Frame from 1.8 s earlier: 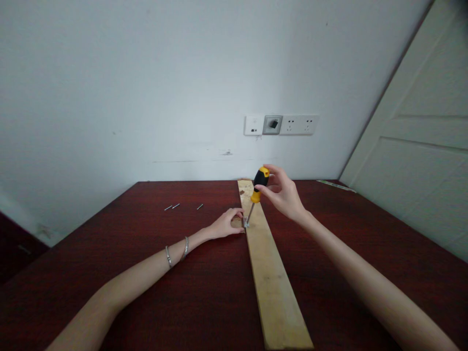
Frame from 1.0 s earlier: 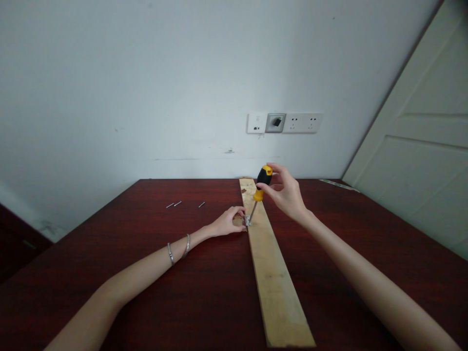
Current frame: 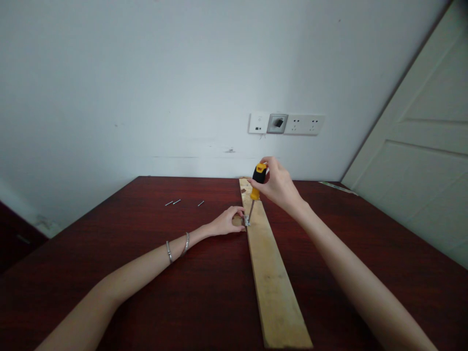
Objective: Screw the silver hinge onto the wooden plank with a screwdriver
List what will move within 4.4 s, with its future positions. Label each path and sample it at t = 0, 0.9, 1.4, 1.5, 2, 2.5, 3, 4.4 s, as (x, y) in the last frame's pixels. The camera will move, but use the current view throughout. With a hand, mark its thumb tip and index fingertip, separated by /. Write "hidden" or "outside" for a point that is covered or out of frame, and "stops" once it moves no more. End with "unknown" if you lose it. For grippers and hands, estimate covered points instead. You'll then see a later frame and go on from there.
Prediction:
right hand: (251, 180)/(258, 165) (252, 183)/(250, 168) (255, 183)/(249, 164) (257, 184)/(250, 167) (253, 183)/(248, 168) (251, 185)/(250, 169) (248, 188)/(250, 172) (258, 187)/(249, 167)

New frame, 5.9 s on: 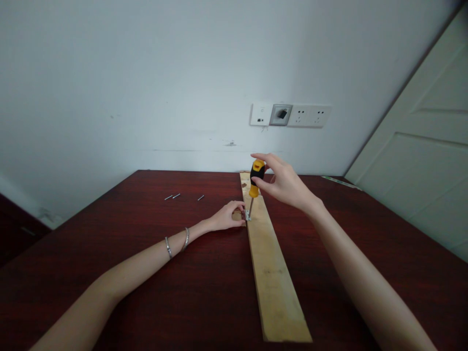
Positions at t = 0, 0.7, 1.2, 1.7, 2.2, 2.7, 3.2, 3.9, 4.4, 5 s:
yellow and black screwdriver: (254, 190) (253, 191) (252, 191) (252, 192) (254, 192) (258, 186) (263, 182) (263, 181) (261, 181) (262, 188)
silver screw: hidden hidden hidden hidden hidden hidden hidden (244, 213) (244, 213) (197, 184)
left hand: (245, 223)/(246, 209) (245, 223)/(247, 207) (246, 223)/(247, 207) (245, 223)/(247, 207) (245, 223)/(247, 208) (245, 224)/(247, 208) (244, 225)/(247, 210) (246, 220)/(246, 212) (247, 216)/(246, 216) (196, 185)/(196, 187)
right hand: (256, 179)/(250, 158) (254, 182)/(246, 162) (250, 181)/(246, 162) (251, 183)/(246, 164) (250, 183)/(248, 165) (259, 177)/(257, 156) (265, 171)/(265, 150) (267, 168)/(269, 147) (265, 169)/(267, 148) (260, 162)/(263, 149)

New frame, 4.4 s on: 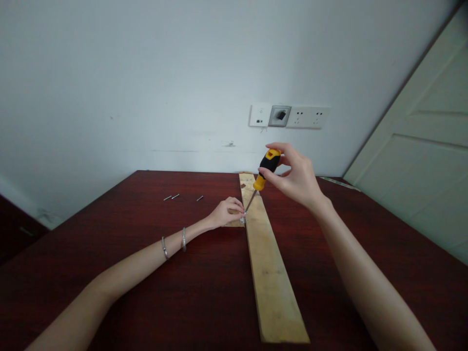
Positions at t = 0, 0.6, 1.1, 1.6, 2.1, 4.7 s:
yellow and black screwdriver: (260, 181) (258, 188) (192, 210) (175, 215) (160, 219) hidden
silver screw: (243, 214) (195, 184) (146, 203) (134, 216) stops
left hand: (246, 216)/(245, 216) (195, 186)/(195, 187) (147, 206)/(146, 205) (136, 220)/(134, 216) unknown
right hand: (263, 170)/(265, 149) (258, 163)/(262, 150) (187, 194)/(192, 188) unknown

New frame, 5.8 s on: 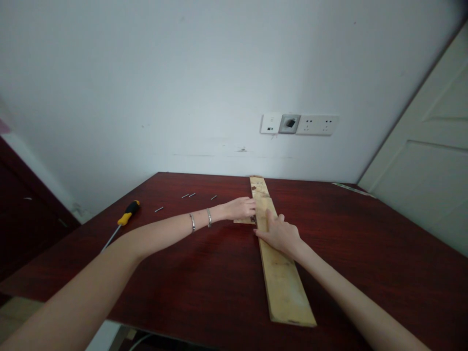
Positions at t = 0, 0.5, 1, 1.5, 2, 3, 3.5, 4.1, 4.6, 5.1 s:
long wooden plank: (273, 241) (273, 241) (273, 241) (273, 241) (273, 241) (222, 183) (200, 189) (179, 213) stops
small wooden piece: (244, 220) (244, 220) (244, 220) (244, 220) (245, 217) (152, 186) (163, 221) (154, 241) (153, 241) (150, 238)
silver hinge: (253, 217) (190, 183) (161, 202) (158, 203) stops
left hand: (253, 213)/(253, 215) (187, 184)/(189, 186) (156, 204)/(156, 207) (158, 204)/(151, 205) (241, 225)/(242, 204) (159, 189)/(160, 182) (158, 233)/(171, 210) (146, 257)/(162, 228) (146, 257)/(163, 229) (139, 253)/(159, 226)
right hand: (255, 228)/(269, 212) (257, 227)/(268, 213) (258, 227)/(268, 213) (257, 227)/(268, 213) (258, 227)/(268, 208) (220, 192)/(220, 176) (195, 193)/(200, 181) (168, 215)/(178, 200) stops

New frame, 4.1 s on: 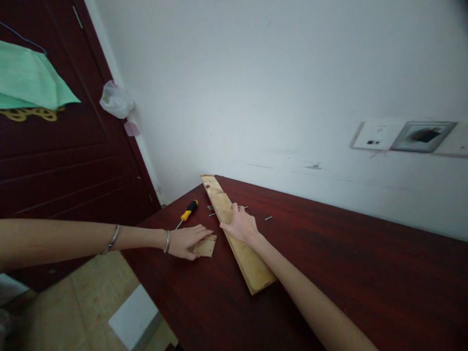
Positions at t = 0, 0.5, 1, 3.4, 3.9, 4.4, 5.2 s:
small wooden piece: (205, 246) (205, 246) (203, 241) hidden (197, 238) stops
right hand: (221, 223)/(232, 209) (222, 223)/(235, 208) (221, 221)/(234, 209) (220, 217)/(229, 211) (219, 209)/(232, 208) (293, 190)/(294, 192) (345, 253)/(351, 244)

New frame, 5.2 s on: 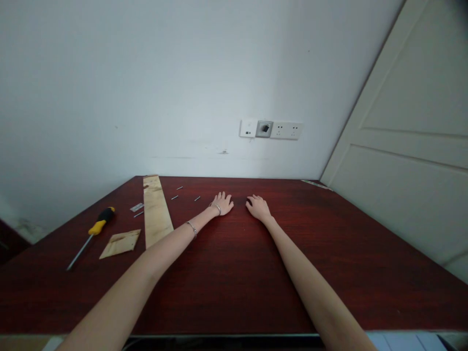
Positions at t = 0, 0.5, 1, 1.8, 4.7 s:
long wooden plank: (156, 214) (156, 214) (156, 214) (156, 214) (212, 209)

